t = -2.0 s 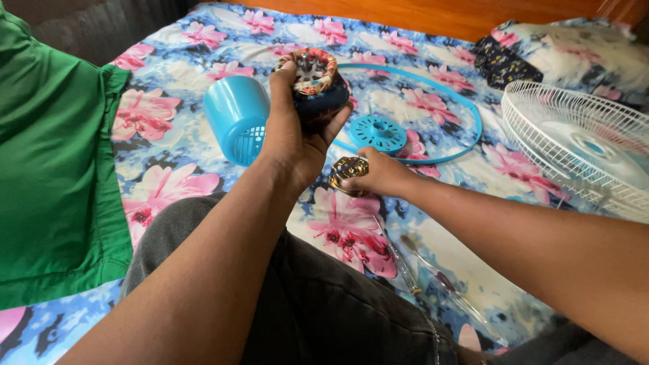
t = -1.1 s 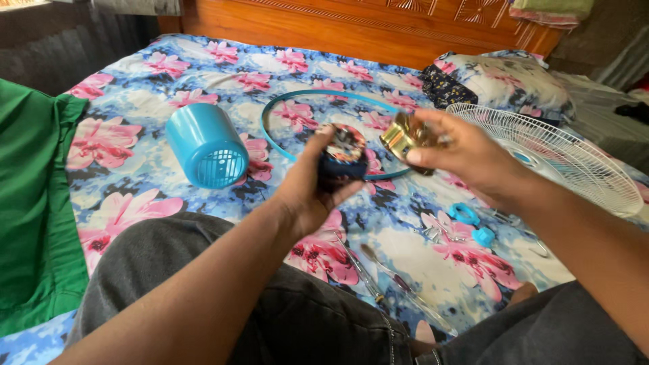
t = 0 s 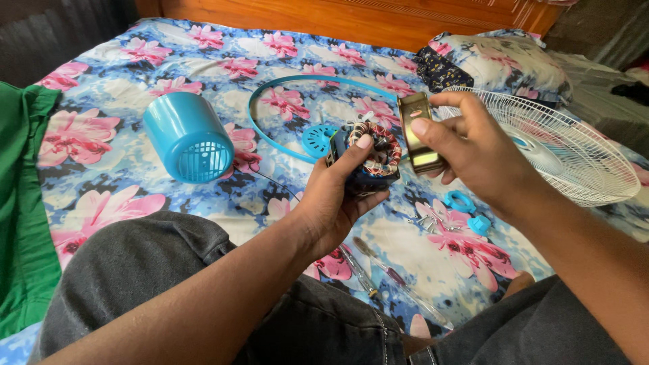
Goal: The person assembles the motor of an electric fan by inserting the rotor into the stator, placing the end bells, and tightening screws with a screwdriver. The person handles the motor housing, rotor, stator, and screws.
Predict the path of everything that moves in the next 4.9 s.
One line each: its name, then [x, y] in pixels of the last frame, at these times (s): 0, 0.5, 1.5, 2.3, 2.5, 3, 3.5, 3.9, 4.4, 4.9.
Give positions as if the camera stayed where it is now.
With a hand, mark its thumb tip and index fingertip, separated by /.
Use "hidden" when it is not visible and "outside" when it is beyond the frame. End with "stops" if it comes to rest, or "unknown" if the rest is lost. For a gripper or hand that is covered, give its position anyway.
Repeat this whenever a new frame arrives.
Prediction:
fan motor body with copper windings: [369, 159] [368, 176] [365, 181] [346, 122] [347, 125] [357, 121] [368, 131] [364, 151] [364, 164] [361, 153]
brass-coloured motor end bell: [420, 133] [395, 141] [396, 148] [393, 131] [398, 137] [397, 146] [372, 176] [371, 178] [358, 196] [368, 185]
left hand: [363, 140]/[371, 148] [359, 142]/[379, 156] [361, 141]/[385, 160] [373, 132]/[364, 119] [375, 139]/[369, 115] [369, 137]/[376, 136] [387, 162]/[364, 112] [390, 202]/[352, 123] [359, 164]/[369, 177] [362, 165]/[368, 184]
right hand: [419, 123]/[426, 105] [388, 168]/[402, 116] [370, 183]/[410, 118] [427, 130]/[394, 125] [430, 136]/[385, 130] [419, 146]/[378, 135] [382, 194]/[382, 131] [372, 214]/[370, 146] [379, 186]/[361, 191] [395, 164]/[369, 189]

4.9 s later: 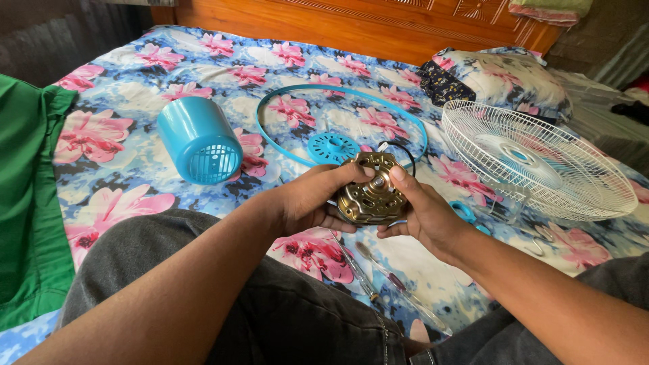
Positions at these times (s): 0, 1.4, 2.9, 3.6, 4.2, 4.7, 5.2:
fan motor body with copper windings: [367, 159] [342, 177] [336, 158] [372, 158] [361, 122] [363, 120] [370, 121]
brass-coloured motor end bell: [373, 190] [360, 177] [347, 185] [374, 184] [362, 160] [363, 158] [372, 154]
left hand: [368, 170]/[373, 189] [352, 153]/[363, 170] [358, 186]/[321, 148] [371, 205]/[369, 131] [374, 148]/[360, 124] [375, 143]/[365, 127] [385, 176]/[361, 108]
right hand: [399, 170]/[373, 194] [408, 159]/[381, 188] [413, 222]/[416, 222] [380, 210]/[380, 156] [366, 172]/[366, 139] [373, 166]/[368, 138] [378, 184]/[380, 122]

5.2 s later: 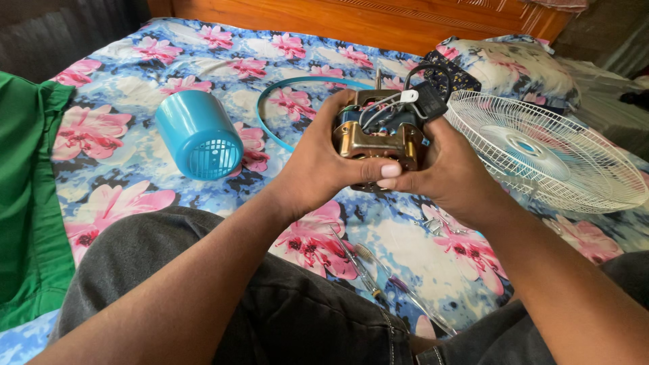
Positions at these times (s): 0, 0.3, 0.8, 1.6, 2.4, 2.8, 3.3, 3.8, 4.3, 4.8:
fan motor body with copper windings: [377, 114] [371, 110] [351, 104] [304, 183] [301, 192] [320, 186] [335, 197] [336, 197] stops
brass-coloured motor end bell: [379, 148] [376, 143] [358, 133] [315, 199] [310, 208] [328, 205] [338, 218] [338, 219] [344, 219] [344, 217]
small silver screw: hidden hidden hidden hidden [415, 223] [390, 217] [346, 206] [343, 200] [349, 197] hidden
left hand: [393, 172]/[367, 100] [394, 170]/[349, 82] [383, 155]/[328, 70] [331, 194]/[288, 166] [327, 200]/[290, 164] [337, 210]/[313, 173] [347, 221]/[331, 181] [347, 219]/[332, 180] [344, 231]/[334, 187] [359, 231]/[334, 184]
right hand: [386, 180]/[387, 115] [384, 174]/[385, 104] [409, 150]/[392, 90] [474, 183]/[464, 179] [418, 228]/[426, 223] [405, 190]/[406, 184] [349, 213]/[352, 210] [350, 209]/[351, 205] [346, 206]/[354, 201] [389, 180]/[383, 183]

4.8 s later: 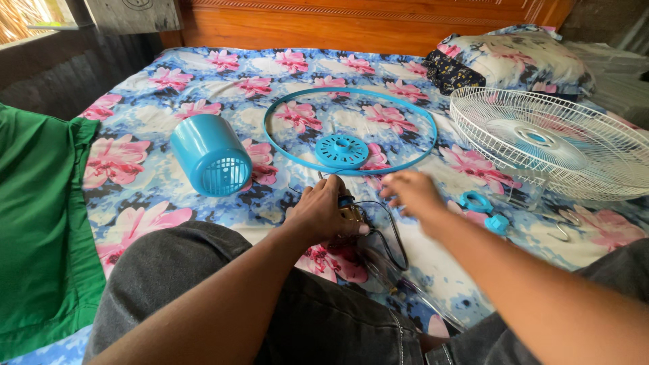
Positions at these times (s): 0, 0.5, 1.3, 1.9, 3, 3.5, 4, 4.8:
brass-coloured motor end bell: [350, 222] [351, 224] [356, 233] [356, 235] [353, 236] [350, 229] [350, 229] [353, 220]
small silver screw: hidden [425, 222] [354, 198] [357, 205] [364, 206] [362, 206] [362, 213] hidden
left hand: [365, 234]/[338, 191] [352, 207]/[339, 189] [357, 221]/[347, 189] [358, 222]/[350, 194] [357, 221]/[351, 199] [354, 210]/[344, 190] [355, 212]/[348, 191] [358, 231]/[349, 188]
right hand: [392, 182]/[387, 186] [429, 222]/[428, 218] [360, 200]/[358, 201] [366, 204]/[358, 203] [376, 208]/[364, 203] [376, 211]/[371, 213] [374, 217]/[368, 221] [373, 274]/[388, 268]

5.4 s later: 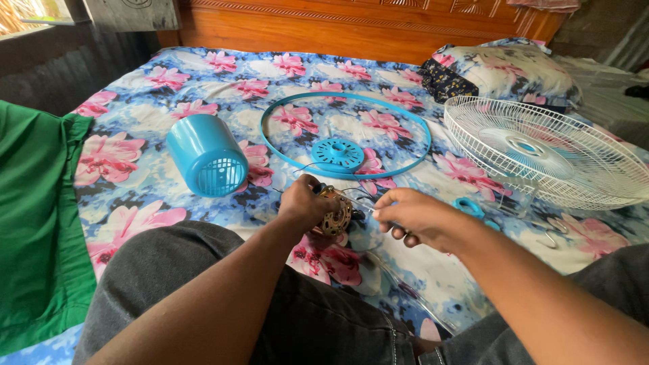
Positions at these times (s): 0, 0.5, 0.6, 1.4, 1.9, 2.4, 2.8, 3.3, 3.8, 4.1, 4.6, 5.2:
fan motor body with copper windings: [317, 195] [318, 194] [318, 194] [324, 195] [326, 194] [330, 195] [332, 195] stops
slim screwdriver with clear handle: [377, 212] [368, 201] [368, 204] [371, 209] [375, 208] [369, 212] [374, 218] [378, 226] [375, 223] [370, 217] [375, 219] [368, 223]
left hand: [338, 206]/[315, 188] [338, 209]/[315, 187] [338, 209]/[315, 186] [342, 212]/[320, 187] [343, 213]/[322, 186] [349, 218]/[328, 188] [349, 221]/[329, 189] [349, 219]/[329, 188] [350, 222]/[331, 188] [350, 223]/[333, 188] [351, 223]/[333, 188] [352, 218]/[333, 188]
right hand: [375, 215]/[377, 213] [367, 204]/[373, 199] [373, 199]/[376, 210] [376, 208]/[383, 217] [376, 210]/[387, 215] [371, 212]/[381, 226] [371, 223]/[385, 229] [379, 217]/[378, 233] [367, 231]/[382, 232] [375, 223]/[381, 233] [372, 227]/[383, 224] [373, 225]/[374, 233]

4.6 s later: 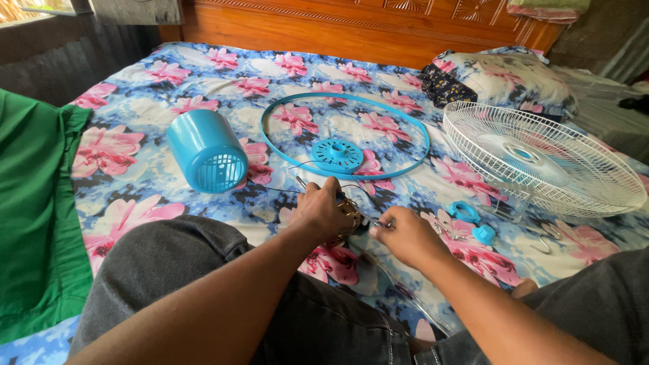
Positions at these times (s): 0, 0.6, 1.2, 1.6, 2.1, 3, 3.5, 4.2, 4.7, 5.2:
slim screwdriver with clear handle: [377, 222] [370, 226] [372, 229] [373, 225] [373, 225] [373, 235] [397, 239] [423, 207] [401, 192] [384, 191]
left hand: [354, 226]/[337, 190] [355, 220]/[337, 190] [352, 226]/[341, 193] [355, 228]/[340, 192] [353, 228]/[340, 194] [353, 230]/[343, 198] [333, 247]/[344, 191] [340, 238]/[322, 185] [350, 226]/[328, 191] [354, 221]/[321, 186]
right hand: [375, 230]/[385, 227] [375, 228]/[375, 236] [378, 226]/[369, 235] [371, 229]/[372, 235] [371, 229]/[374, 226] [375, 230]/[367, 239] [388, 223]/[405, 236] [421, 218]/[431, 225] [380, 201]/[382, 199] [365, 207]/[367, 206]

